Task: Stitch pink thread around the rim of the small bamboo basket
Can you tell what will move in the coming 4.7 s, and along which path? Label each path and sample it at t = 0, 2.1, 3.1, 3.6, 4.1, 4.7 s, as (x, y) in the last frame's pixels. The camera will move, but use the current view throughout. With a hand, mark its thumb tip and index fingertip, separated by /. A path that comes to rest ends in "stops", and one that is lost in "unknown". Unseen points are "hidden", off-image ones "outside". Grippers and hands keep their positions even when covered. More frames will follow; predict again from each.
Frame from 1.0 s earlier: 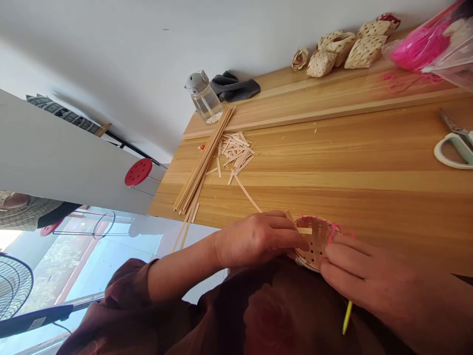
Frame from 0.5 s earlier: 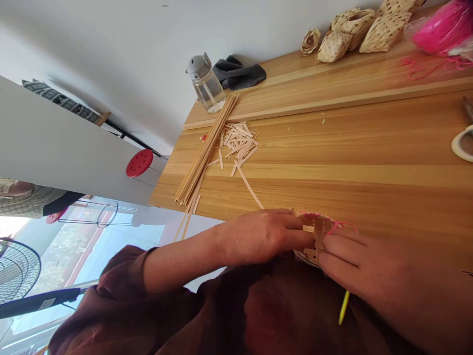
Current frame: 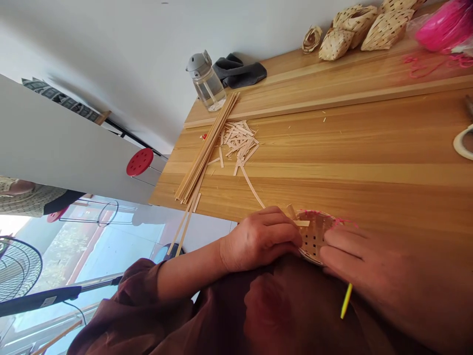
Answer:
yellow plastic needle: (347, 300) (318, 249) hidden hidden hidden hidden
pink thread: (341, 223) (310, 224) hidden hidden hidden (344, 232)
left hand: (305, 252)/(301, 249) (305, 266)/(300, 266) (306, 255)/(304, 259) (304, 254)/(304, 255) (306, 244)/(308, 249) (308, 233)/(319, 233)
right hand: (335, 258)/(303, 254) (303, 266)/(306, 267) unknown

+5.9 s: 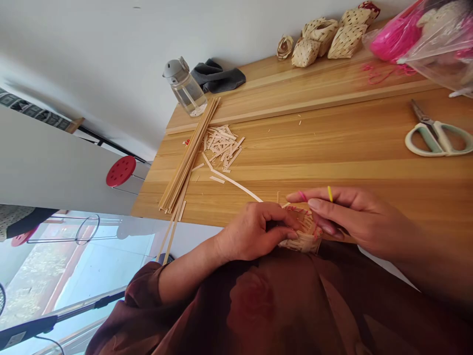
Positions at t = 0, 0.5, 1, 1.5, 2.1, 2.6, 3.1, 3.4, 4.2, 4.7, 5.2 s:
small woven bamboo basket: (302, 229) (299, 235) (299, 234) (290, 192) (275, 185) (252, 167) (261, 176) (262, 177) (261, 177) (259, 174) (261, 171)
yellow plastic needle: (330, 195) (312, 178) (303, 178) (276, 276) (286, 269) (278, 233) (271, 201) (267, 184) (265, 182) (268, 184) (278, 197)
pink thread: (305, 197) (291, 185) (283, 183) (286, 201) (278, 198) (275, 200) (272, 201) (270, 202) (267, 203) (266, 201) (277, 238)
left hand: (297, 234)/(300, 235) (295, 235)/(301, 237) (300, 232)/(301, 237) (288, 196)/(286, 199) (281, 193)/(276, 193) (259, 181)/(255, 180) (259, 181)/(252, 179) (257, 176)/(249, 180) (262, 179)/(251, 184) (266, 183)/(256, 184) (271, 201)/(269, 196)
right hand: (305, 199)/(289, 203) (291, 196)/(274, 184) (288, 198)/(266, 182) (281, 249)/(269, 255) (296, 241)/(272, 248) unknown

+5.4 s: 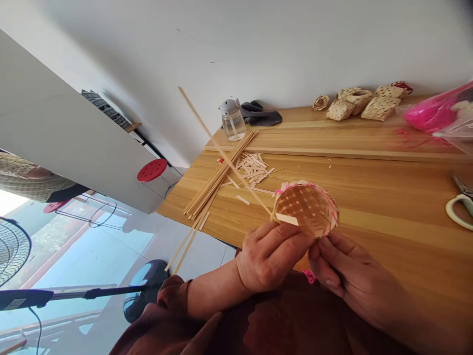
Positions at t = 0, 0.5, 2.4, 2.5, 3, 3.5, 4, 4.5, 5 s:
small woven bamboo basket: (307, 209) (308, 211) (300, 274) (302, 276) (303, 284) (303, 283) (306, 285) (300, 289) (310, 297)
yellow plastic needle: (313, 235) (319, 245) hidden (340, 260) (326, 270) (319, 247) (320, 250) (327, 284) (338, 266)
pink thread: (310, 277) (311, 263) (335, 247) (315, 259) (309, 242) (303, 233) (304, 234) (305, 238) (307, 243)
left hand: (307, 248)/(311, 238) (302, 250)/(311, 238) (301, 274)/(313, 283) (300, 277)/(316, 290) (304, 288)/(301, 281) (304, 279)/(297, 279) (304, 280)/(301, 281) (297, 271)/(300, 283) (306, 289)/(307, 291)
right hand: (317, 235)/(312, 261) (316, 249)/(318, 267) (357, 216)/(348, 219) (326, 255)/(307, 254) (312, 282)/(320, 294) (294, 259)/(325, 266) (294, 261)/(325, 267) (298, 274)/(328, 294) (308, 264)/(339, 293)

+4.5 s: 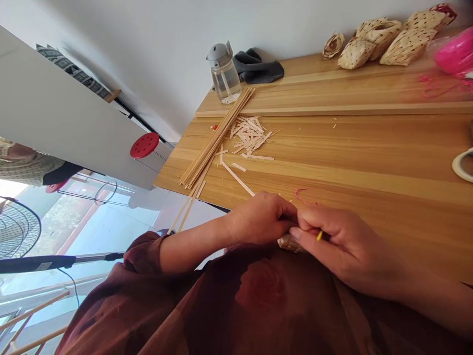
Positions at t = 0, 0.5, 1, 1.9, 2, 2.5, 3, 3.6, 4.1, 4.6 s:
small woven bamboo basket: (293, 242) (303, 246) (302, 242) (300, 161) (286, 150) (299, 148) (306, 152) (304, 155) (300, 150) (316, 162)
yellow plastic needle: (320, 235) (332, 218) (323, 226) (333, 211) (370, 199) (312, 174) (306, 167) (309, 174) (313, 180) (315, 178)
pink thread: (302, 196) (303, 200) (302, 197) (337, 167) (338, 179) (337, 199) (305, 183) (304, 185) (308, 189) (337, 217)
left hand: (291, 227)/(293, 237) (298, 241)/(300, 243) (298, 226)/(300, 232) (307, 175)/(295, 177) (292, 163)/(283, 167) (302, 156)/(288, 159) (311, 155)/(292, 161) (311, 163)/(292, 165) (303, 175)/(301, 174) (308, 195)/(319, 187)
right hand: (292, 229)/(319, 243) (303, 217)/(331, 242) (298, 215)/(321, 238) (335, 200)/(330, 205) (351, 197)/(346, 199) (326, 177)/(319, 177) (317, 176)/(323, 191) (315, 182)/(320, 197) (313, 185)/(318, 203) (318, 185)/(318, 206)

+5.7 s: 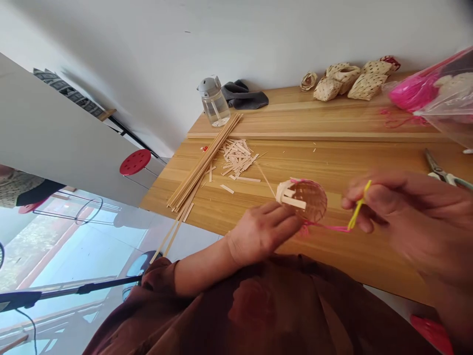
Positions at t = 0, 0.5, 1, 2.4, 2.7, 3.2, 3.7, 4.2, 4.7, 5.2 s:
small woven bamboo basket: (305, 201) (295, 226) (295, 258) (295, 260) (295, 259) (294, 261) (294, 229) (304, 204) (295, 198) (283, 187)
yellow plastic needle: (359, 205) hidden hidden (319, 223) (317, 223) (315, 223) (298, 280) (293, 259) (296, 257) (307, 232)
pink thread: (329, 228) hidden hidden (299, 218) (298, 216) (298, 214) (301, 222) (304, 200) (308, 203) (294, 237)
left hand: (302, 232)/(304, 231) (290, 235)/(293, 233) (302, 263)/(302, 257) (297, 254)/(292, 251) (297, 250)/(293, 249) (295, 254)/(293, 254) (289, 236)/(289, 243) (305, 214)/(294, 215) (288, 204)/(280, 208) (278, 193)/(272, 195)

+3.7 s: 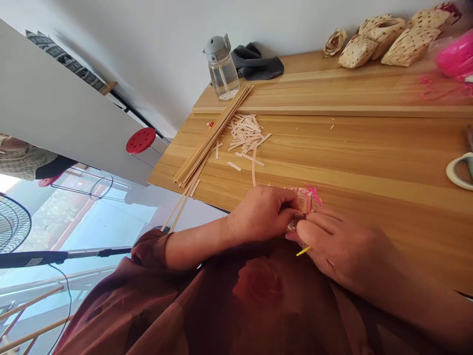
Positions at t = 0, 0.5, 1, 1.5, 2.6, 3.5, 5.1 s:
small woven bamboo basket: (303, 205) (317, 178) (308, 172) (295, 161) (304, 173) (304, 174) (308, 170)
yellow plastic needle: (304, 251) (299, 234) (303, 232) (317, 207) (299, 185) (299, 183) hidden
pink thread: (312, 197) (317, 175) (321, 180) (303, 213) (297, 208) (322, 235) (307, 229)
left hand: (297, 212)/(296, 218) (318, 187)/(305, 190) (299, 178)/(290, 183) (290, 167)/(282, 170) (302, 174)/(285, 176) (302, 175)/(286, 178) (299, 202)/(308, 196)
right hand: (302, 232)/(306, 247) (301, 220)/(299, 231) (305, 220)/(305, 228) (324, 214)/(314, 216) (309, 194)/(308, 198) (305, 193)/(307, 199) (304, 199)/(306, 214)

